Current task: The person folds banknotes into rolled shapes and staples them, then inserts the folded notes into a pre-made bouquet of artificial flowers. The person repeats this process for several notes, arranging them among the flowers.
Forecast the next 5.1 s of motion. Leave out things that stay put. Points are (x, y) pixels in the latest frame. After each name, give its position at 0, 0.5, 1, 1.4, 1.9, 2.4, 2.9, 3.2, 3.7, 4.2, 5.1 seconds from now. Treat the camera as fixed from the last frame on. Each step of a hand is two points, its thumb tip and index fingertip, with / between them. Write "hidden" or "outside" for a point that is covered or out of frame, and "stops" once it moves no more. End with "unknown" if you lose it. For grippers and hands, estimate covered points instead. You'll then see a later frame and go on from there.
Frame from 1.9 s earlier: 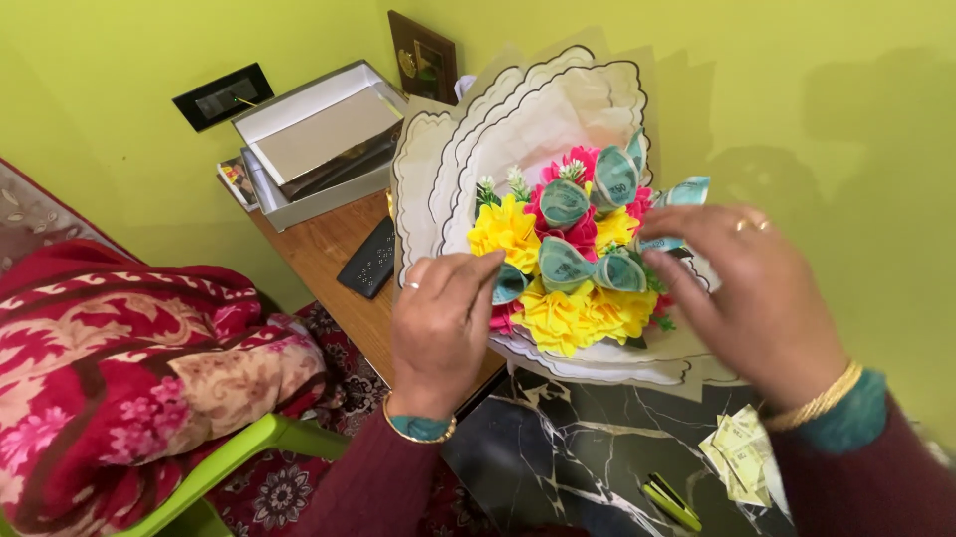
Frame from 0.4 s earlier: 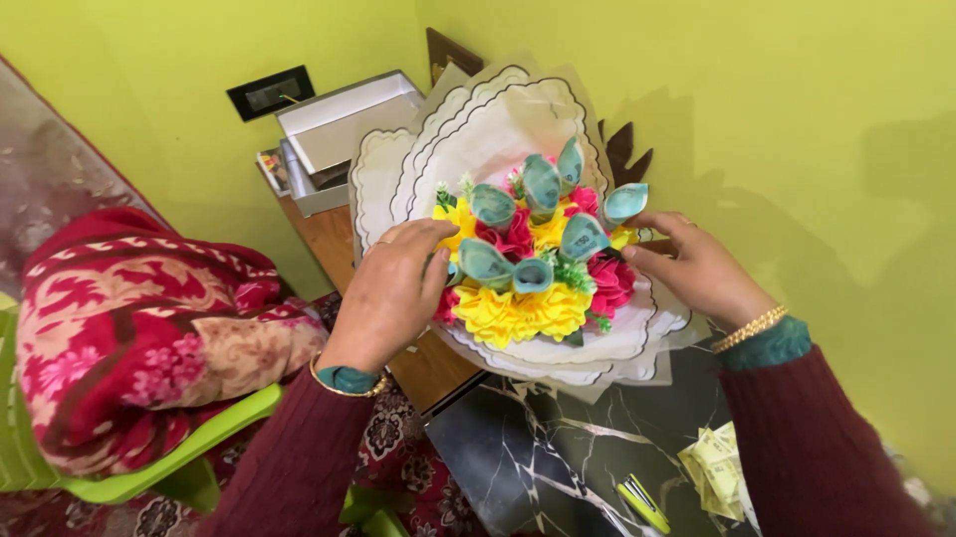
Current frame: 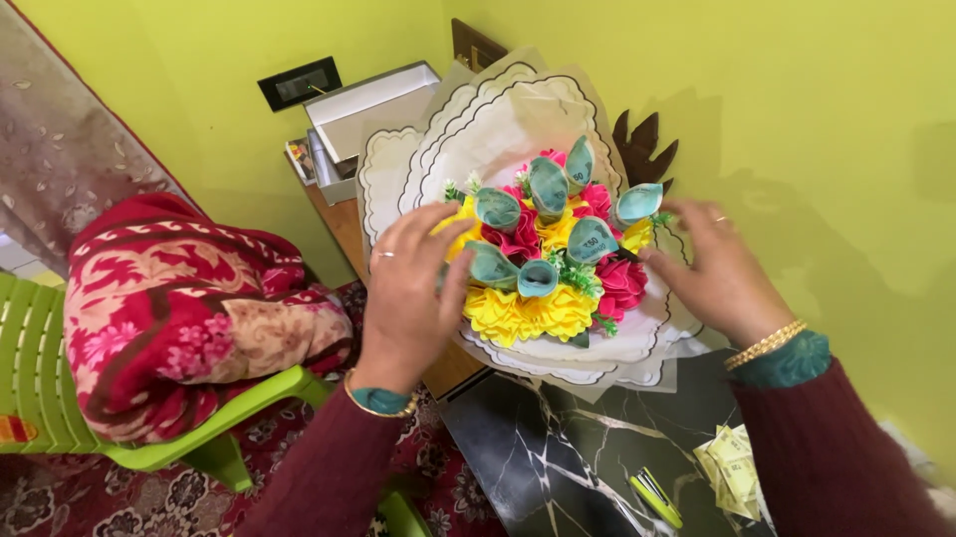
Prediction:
wrapped artificial flower bouquet: (538, 254) (538, 254) (538, 254) (538, 254) (538, 254) (538, 254) (538, 254) (549, 237) (550, 266) (569, 261) (570, 251)
rolled teal banknote: (590, 240) (599, 254) (593, 265) (608, 244) stops
rolled teal banknote: (548, 185) (548, 185) (548, 185) (548, 185) (555, 181) (565, 179) stops
left hand: (467, 258)/(465, 226) (532, 307)/(552, 295) (536, 315)/(555, 307) (512, 233)/(502, 190) (491, 201)/(499, 197) (512, 213)/(510, 181) (463, 346)/(437, 315) (520, 318)/(519, 290) (542, 329)/(548, 304) (551, 330)/(559, 308) (504, 308)/(499, 294)
right hand: (644, 251)/(658, 208) (610, 251)/(610, 236) (614, 266)/(605, 245) (582, 223)/(580, 176) (566, 205)/(556, 192) (576, 210)/(567, 186) (751, 282)/(751, 274) (616, 335)/(611, 309) (609, 362)/(608, 340) (598, 403)/(599, 383) (581, 396)/(578, 387)

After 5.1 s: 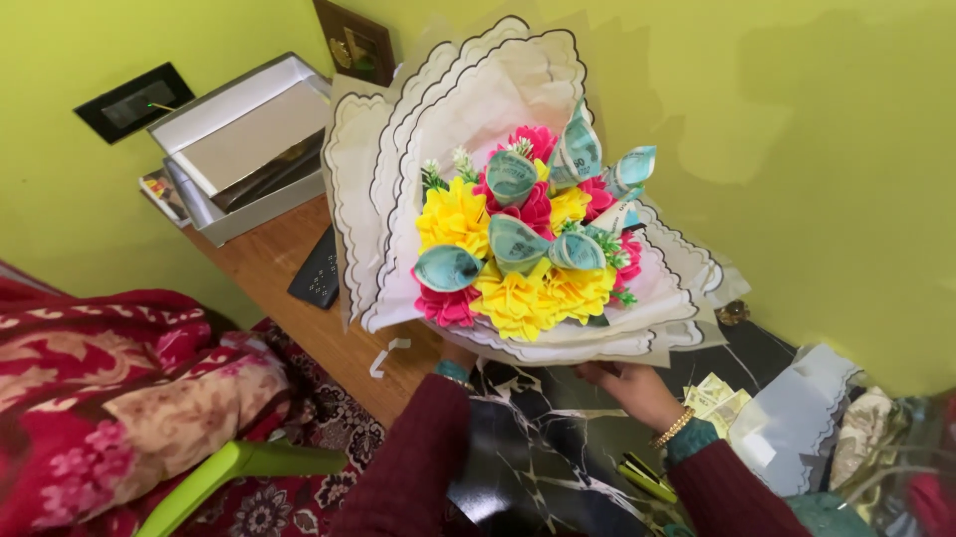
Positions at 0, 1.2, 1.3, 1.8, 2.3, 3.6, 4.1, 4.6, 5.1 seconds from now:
rolled teal banknote: (577, 152) (577, 152) (577, 152) (577, 152) (565, 158) (580, 167) (616, 183) stops
left hand: (477, 302)/(466, 288) (413, 368)/(371, 355) (463, 335)/(432, 309) (532, 249)/(497, 191) (507, 193)/(504, 173) (495, 160)/(482, 154) (596, 360)/(613, 339) (578, 332)/(599, 306) (649, 373)/(642, 343)
right hand: (588, 371)/(581, 362) (773, 184)/(764, 150) (706, 169)/(704, 114) (592, 227)/(582, 144) (595, 183)/(568, 141) (579, 134)/(577, 122) (652, 308)/(646, 283) (690, 338)/(650, 328) (752, 290)/(737, 261)

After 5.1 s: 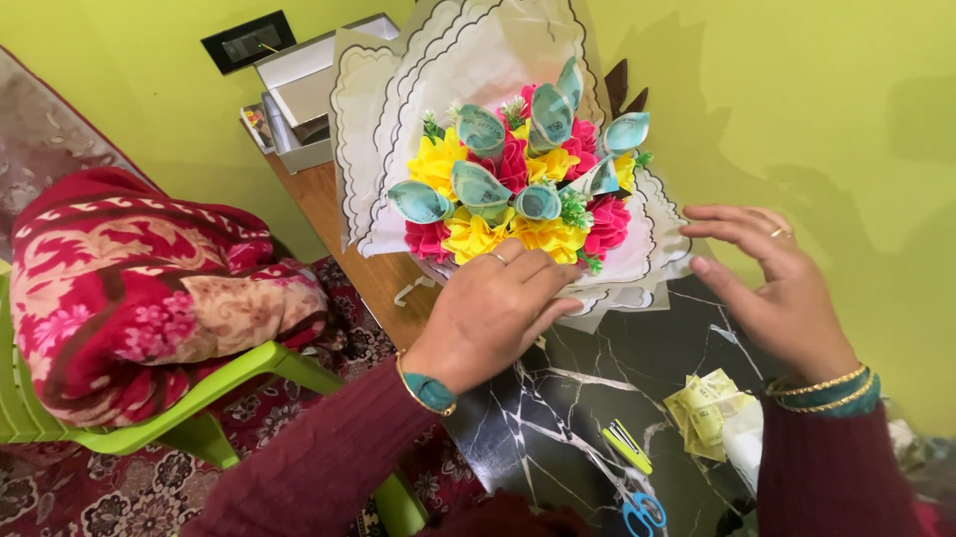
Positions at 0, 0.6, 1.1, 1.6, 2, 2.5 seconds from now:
left hand: (572, 309)/(571, 281) (544, 280)/(543, 269) (549, 310)/(562, 294) (519, 302)/(515, 293) (526, 299)/(519, 286) (521, 307)/(519, 294)
right hand: (696, 261)/(687, 232) (711, 239)/(695, 224) (698, 235)/(684, 225) (704, 239)/(693, 225) (635, 316)/(651, 302) (648, 285)/(642, 252)

